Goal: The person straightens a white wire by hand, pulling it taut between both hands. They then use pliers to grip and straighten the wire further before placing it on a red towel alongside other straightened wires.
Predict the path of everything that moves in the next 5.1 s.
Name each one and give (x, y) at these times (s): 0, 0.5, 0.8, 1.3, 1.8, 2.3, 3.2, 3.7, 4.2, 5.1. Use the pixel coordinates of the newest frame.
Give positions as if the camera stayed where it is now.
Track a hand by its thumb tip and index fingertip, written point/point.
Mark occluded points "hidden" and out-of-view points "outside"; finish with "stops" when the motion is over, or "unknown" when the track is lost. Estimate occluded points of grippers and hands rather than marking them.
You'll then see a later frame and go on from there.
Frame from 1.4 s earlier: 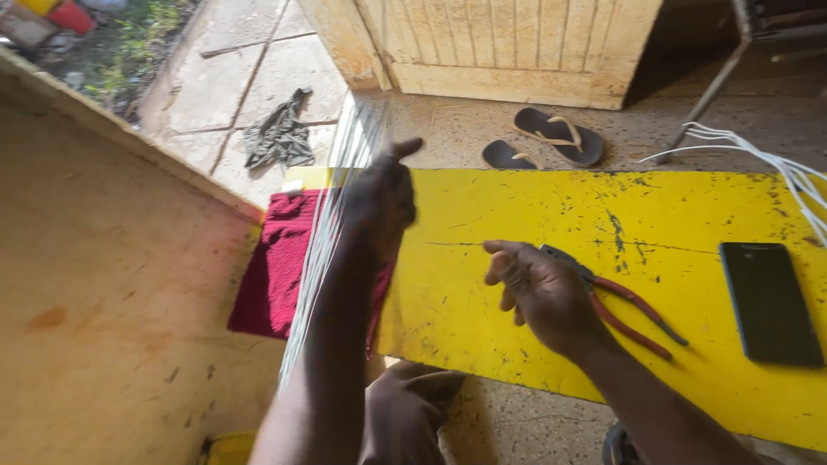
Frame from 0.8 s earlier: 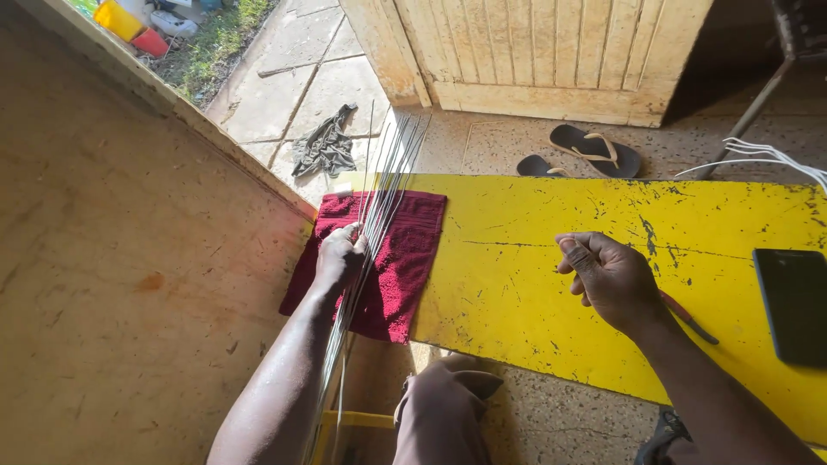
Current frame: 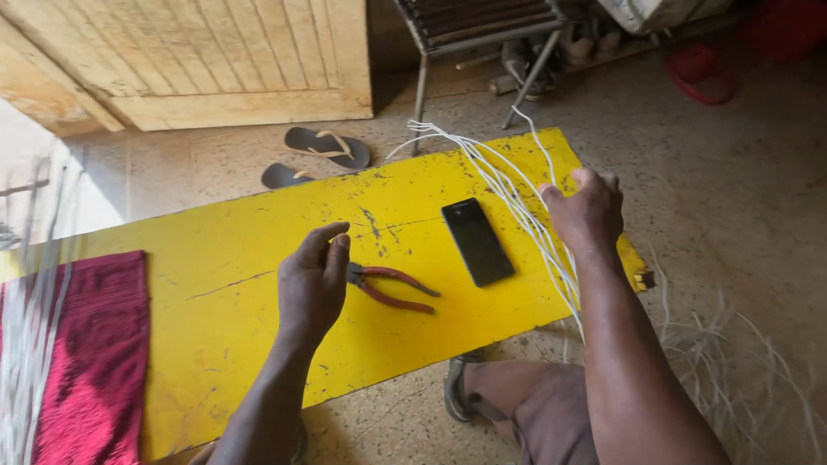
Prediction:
long white wire: (558, 230) (578, 246) (567, 250) (579, 288) (600, 282) (589, 313) (645, 367) (523, 332) (378, 291) (267, 362)
left hand: (339, 234)/(345, 223) (342, 237)/(350, 227) (351, 240)/(362, 230) (353, 244)/(364, 236) (351, 244)/(361, 235) (352, 246)/(361, 237) (363, 253)/(370, 248) (377, 259)/(386, 246) (377, 302)/(412, 288) (164, 258)/(179, 251)
right hand: (550, 190)/(573, 178) (563, 189)/(568, 190) (551, 201)/(560, 184) (586, 297)/(587, 299) (608, 270)/(611, 275) (583, 288)/(582, 288) (662, 402)/(655, 381) unknown

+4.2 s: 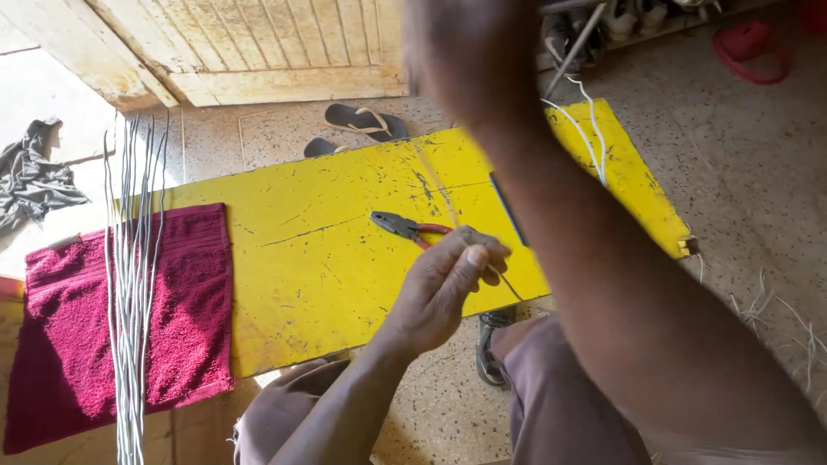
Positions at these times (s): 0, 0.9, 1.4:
long white wire: (465, 240) (349, 304) (314, 314)
left hand: (469, 247)/(497, 239) (268, 207)/(280, 203) (158, 209)/(158, 204)

